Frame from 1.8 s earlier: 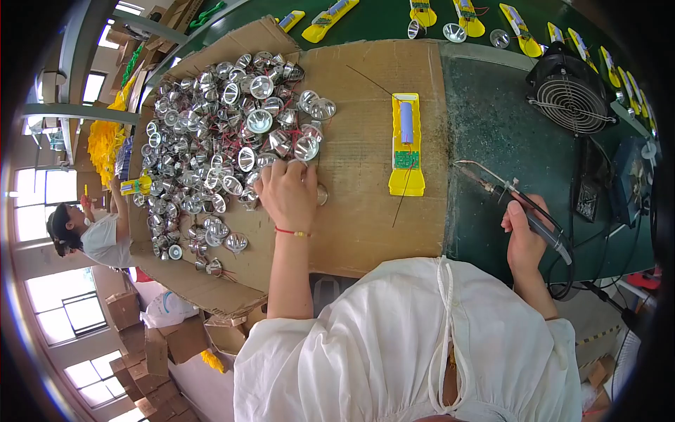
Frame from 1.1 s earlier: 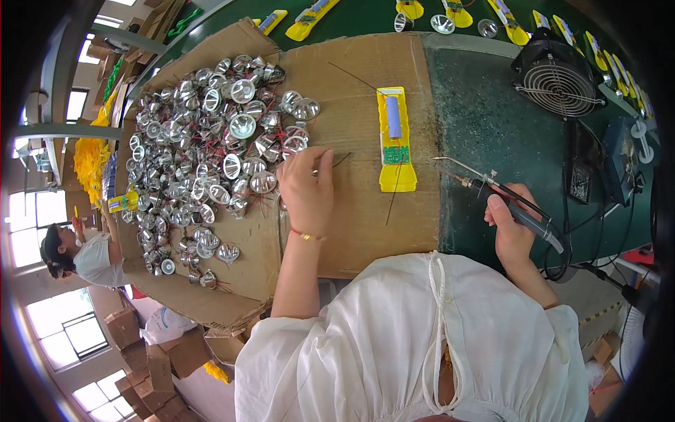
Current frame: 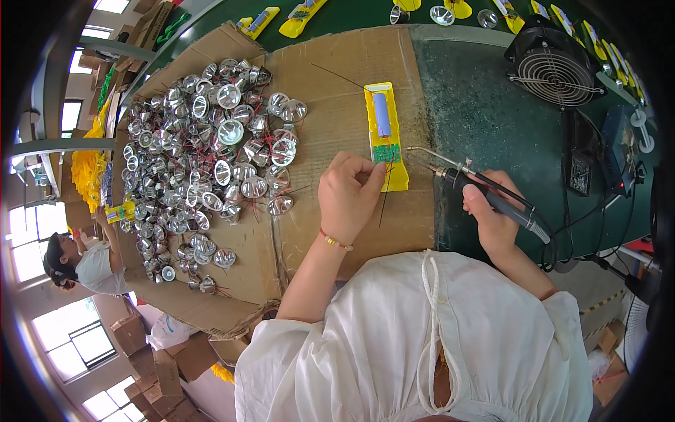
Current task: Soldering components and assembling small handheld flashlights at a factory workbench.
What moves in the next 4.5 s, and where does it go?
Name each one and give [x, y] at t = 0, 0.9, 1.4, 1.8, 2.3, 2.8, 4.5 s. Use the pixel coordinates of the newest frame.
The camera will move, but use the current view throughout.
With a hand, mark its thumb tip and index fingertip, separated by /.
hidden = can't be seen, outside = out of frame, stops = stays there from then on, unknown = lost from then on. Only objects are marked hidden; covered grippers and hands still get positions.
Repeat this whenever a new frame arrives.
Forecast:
soldering iron with solder feeder: [489, 195] [478, 194] [478, 191] [491, 189] [521, 183] [519, 184] [514, 204]
yellow flashlight housing with battery: [385, 137] [385, 137] [385, 137] [385, 137] [381, 45] [437, 6] [437, 6]
yellow flashlight housing with battery: [302, 15] [302, 15] [302, 15] [302, 15] [302, 15] [334, 2] [390, 139]
silver reflector cup with wires: hidden hidden hidden hidden [368, 99] [407, 13] [407, 13]
left hand: [382, 164]/[374, 171] [374, 167]/[368, 171] [378, 167]/[372, 174] [376, 166]/[369, 172] [364, 63]/[359, 73] [334, 30]/[307, 22] [276, 220]/[248, 213]
right hand: [466, 186]/[471, 180] [452, 187]/[458, 180] [448, 182]/[455, 177] [473, 180]/[476, 173] [508, 169]/[508, 167] [504, 170]/[505, 168] [499, 193]/[499, 188]

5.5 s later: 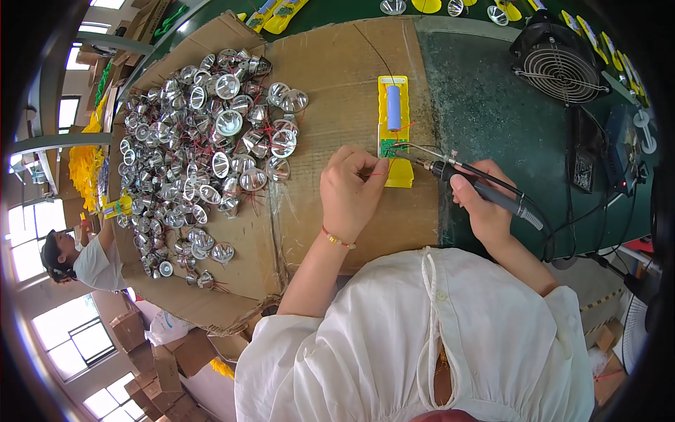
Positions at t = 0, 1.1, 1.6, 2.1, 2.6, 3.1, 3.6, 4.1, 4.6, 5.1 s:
soldering iron with solder feeder: [481, 188] [493, 196] [490, 194] [500, 195] [528, 189] [519, 187] [526, 188] [516, 194] [472, 185] [487, 184]
yellow flashlight housing with battery: [394, 131] [394, 131] [394, 131] [394, 131] [388, 19] outside stops
yellow flashlight housing with battery: [285, 13] [285, 13] [285, 13] [285, 13] [285, 13] outside [381, 120] stops
silver reflector cup with wires: hidden hidden hidden hidden [377, 56] outside stops
left hand: [383, 159]/[377, 164] [380, 168]/[378, 167] [384, 165]/[379, 167] [379, 164]/[376, 165] [367, 44]/[361, 49] [320, 28]/[316, 31] [271, 111]/[258, 104] [303, 136]/[305, 142] [373, 152]/[366, 153] [370, 151]/[366, 154]
right hand: [453, 177]/[458, 174] [464, 183]/[469, 177] [460, 183]/[465, 179] [480, 182]/[485, 175] [511, 177]/[514, 171] [502, 174]/[505, 173] [511, 173]/[511, 168] [491, 182]/[496, 173] [443, 173]/[451, 170] [460, 171]/[465, 165]

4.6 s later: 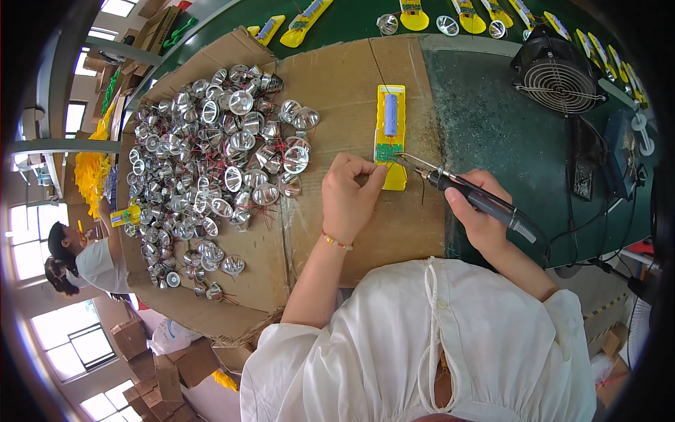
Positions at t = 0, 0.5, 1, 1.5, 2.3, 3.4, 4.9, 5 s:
soldering iron with solder feeder: [478, 198] [492, 197] [491, 200] [490, 201] [474, 187] [528, 192] [535, 206] [527, 206]
yellow flashlight housing with battery: [390, 137] [390, 137] [388, 136] [383, 135] [389, 136] [405, 73] [422, 11] [422, 11]
silver reflector cup with wires: hidden hidden hidden hidden [367, 201] [410, 131] [409, 29] [409, 29]
silver reflector cup with wires: hidden hidden hidden hidden hidden hidden [238, 148] [291, 157]
left hand: [382, 168]/[376, 169] [380, 167]/[375, 170] [389, 176]/[381, 175] [383, 177]/[376, 177] [376, 167]/[369, 171] [382, 101]/[380, 108] [241, 151]/[241, 156] [272, 154]/[271, 162]
right hand: [450, 188]/[458, 184] [466, 185]/[471, 180] [466, 190]/[472, 185] [466, 191]/[472, 184] [444, 175]/[450, 172] [510, 179]/[511, 176] [518, 191]/[518, 186] [507, 192]/[509, 186]

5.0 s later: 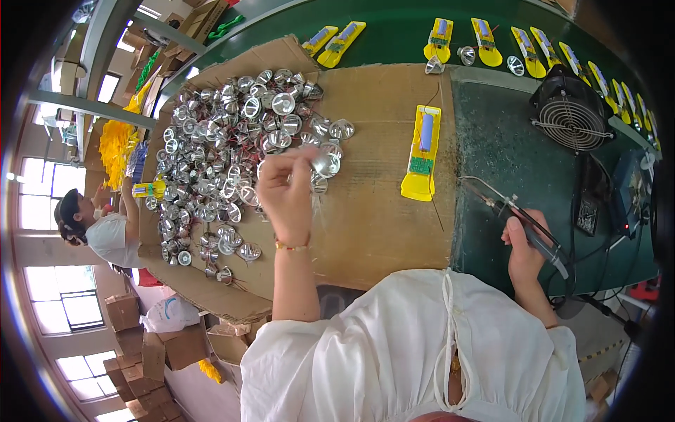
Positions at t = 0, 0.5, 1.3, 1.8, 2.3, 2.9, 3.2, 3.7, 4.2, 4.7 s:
soldering iron with solder feeder: [528, 231] [509, 224] [495, 216] [494, 215] [499, 216] [490, 210] [491, 209] [494, 210] [508, 217] [527, 217]
yellow flashlight housing with battery: [422, 153] [422, 153] [422, 153] [422, 153] [422, 153] [422, 153] [422, 153] [422, 153] [422, 153] [432, 140]
silver reflector cup with wires: [322, 161] [384, 214] hidden hidden hidden hidden hidden hidden hidden [435, 201]
left hand: [305, 156]/[303, 162] [401, 181]/[398, 179] [412, 175]/[404, 180] [413, 175]/[406, 181] [412, 174]/[405, 180] [409, 176]/[406, 180] [410, 177]/[407, 181] [410, 178]/[407, 181] [408, 179]/[405, 182] [402, 169]/[399, 177]
right hand: [511, 217]/[514, 212] [488, 211]/[492, 206] [471, 201]/[476, 197] [468, 201]/[474, 199] [476, 200]/[481, 196] [467, 194]/[471, 193] [466, 194]/[470, 193] [469, 194]/[473, 192] [485, 199]/[489, 195] [512, 202]/[514, 201]

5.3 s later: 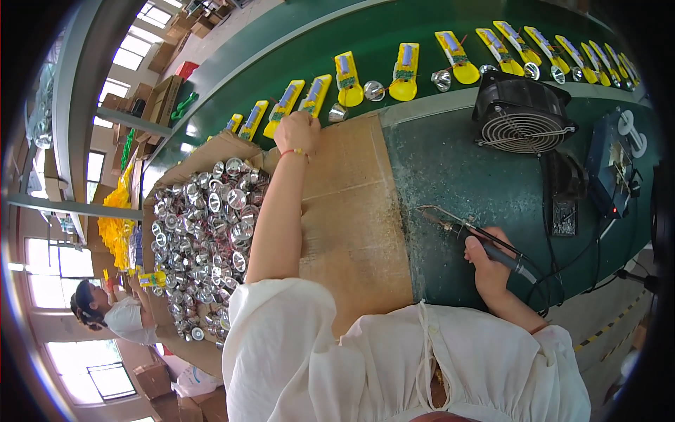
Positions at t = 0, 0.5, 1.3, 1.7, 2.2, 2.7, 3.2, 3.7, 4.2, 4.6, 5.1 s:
soldering iron with solder feeder: [493, 250] [493, 246] [449, 274] [439, 264] [454, 260] [459, 262] [453, 267] [447, 263] [464, 265] [485, 260] [490, 260]
yellow flashlight housing with battery: [314, 97] [359, 225] [359, 225] [359, 225] [359, 225] [359, 225] [359, 225] [359, 225] [359, 225] [357, 227] [359, 94]
yellow flashlight housing with battery: [284, 108] [284, 108] [284, 108] [284, 108] [284, 108] [284, 108] [284, 108] [284, 108] [284, 108] [284, 108] [314, 87]
silver reflector cup with wires: hidden hidden [348, 288] [353, 292] [352, 290] [349, 288] [352, 292] [351, 293] [348, 295] [344, 294] [332, 132]
left hand: [316, 123]/[310, 127] [296, 231]/[282, 234] [350, 256]/[349, 256] [358, 253]/[355, 255] [358, 252]/[355, 254] [340, 254]/[336, 248] [361, 260]/[356, 258] [365, 256]/[360, 256] [364, 256]/[360, 256] [352, 257]/[351, 253] [312, 93]/[302, 89]
right hand: [469, 238]/[473, 233] [474, 234]/[475, 230] [422, 268]/[429, 258] [410, 258]/[417, 251] [426, 251]/[428, 244] [433, 254]/[437, 247] [424, 260]/[431, 253] [417, 257]/[424, 253] [437, 255]/[442, 248] [464, 250]/[467, 246] [469, 247]/[473, 243]

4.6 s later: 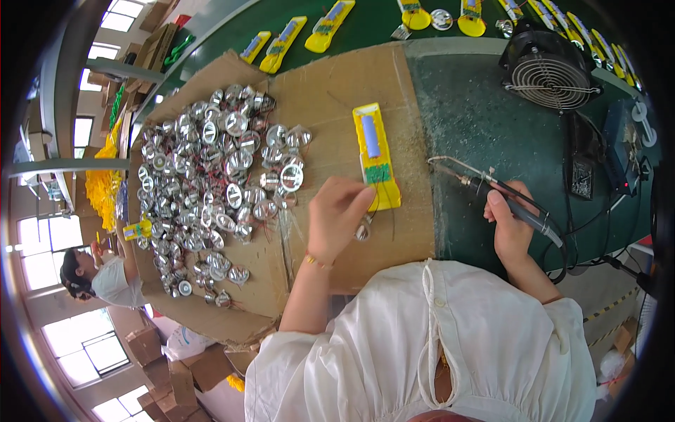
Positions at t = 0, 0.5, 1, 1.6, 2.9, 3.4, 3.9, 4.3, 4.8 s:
soldering iron with solder feeder: [512, 205] [514, 207] [518, 201] [522, 201] [488, 209] [478, 200] [497, 200] [502, 208] [505, 211]
yellow flashlight housing with battery: [376, 157] [386, 24] stops
yellow flashlight housing with battery: [329, 25] [334, 12] [347, 80] [382, 154] stops
silver reflector cup with wires: [363, 229] [358, 48] stops
silver reflector cup with wires: hidden hidden hidden [300, 135] [372, 218] [381, 219] [379, 216] [376, 217] [369, 215]
left hand: [366, 191]/[364, 188] [329, 21]/[318, 18] [331, 108]/[329, 110] [316, 131]/[291, 131] [375, 183]/[372, 186] [381, 180]/[376, 184] [382, 180]/[378, 185] [379, 181]/[374, 185] [361, 183]/[355, 185]
right hand: [492, 191]/[493, 188] [493, 191]/[497, 187] [496, 186]/[500, 183] [505, 183]/[503, 181] [460, 203]/[466, 195] [446, 189]/[452, 184] [466, 186]/[470, 178] [476, 196]/[479, 191] [480, 198]/[482, 193]

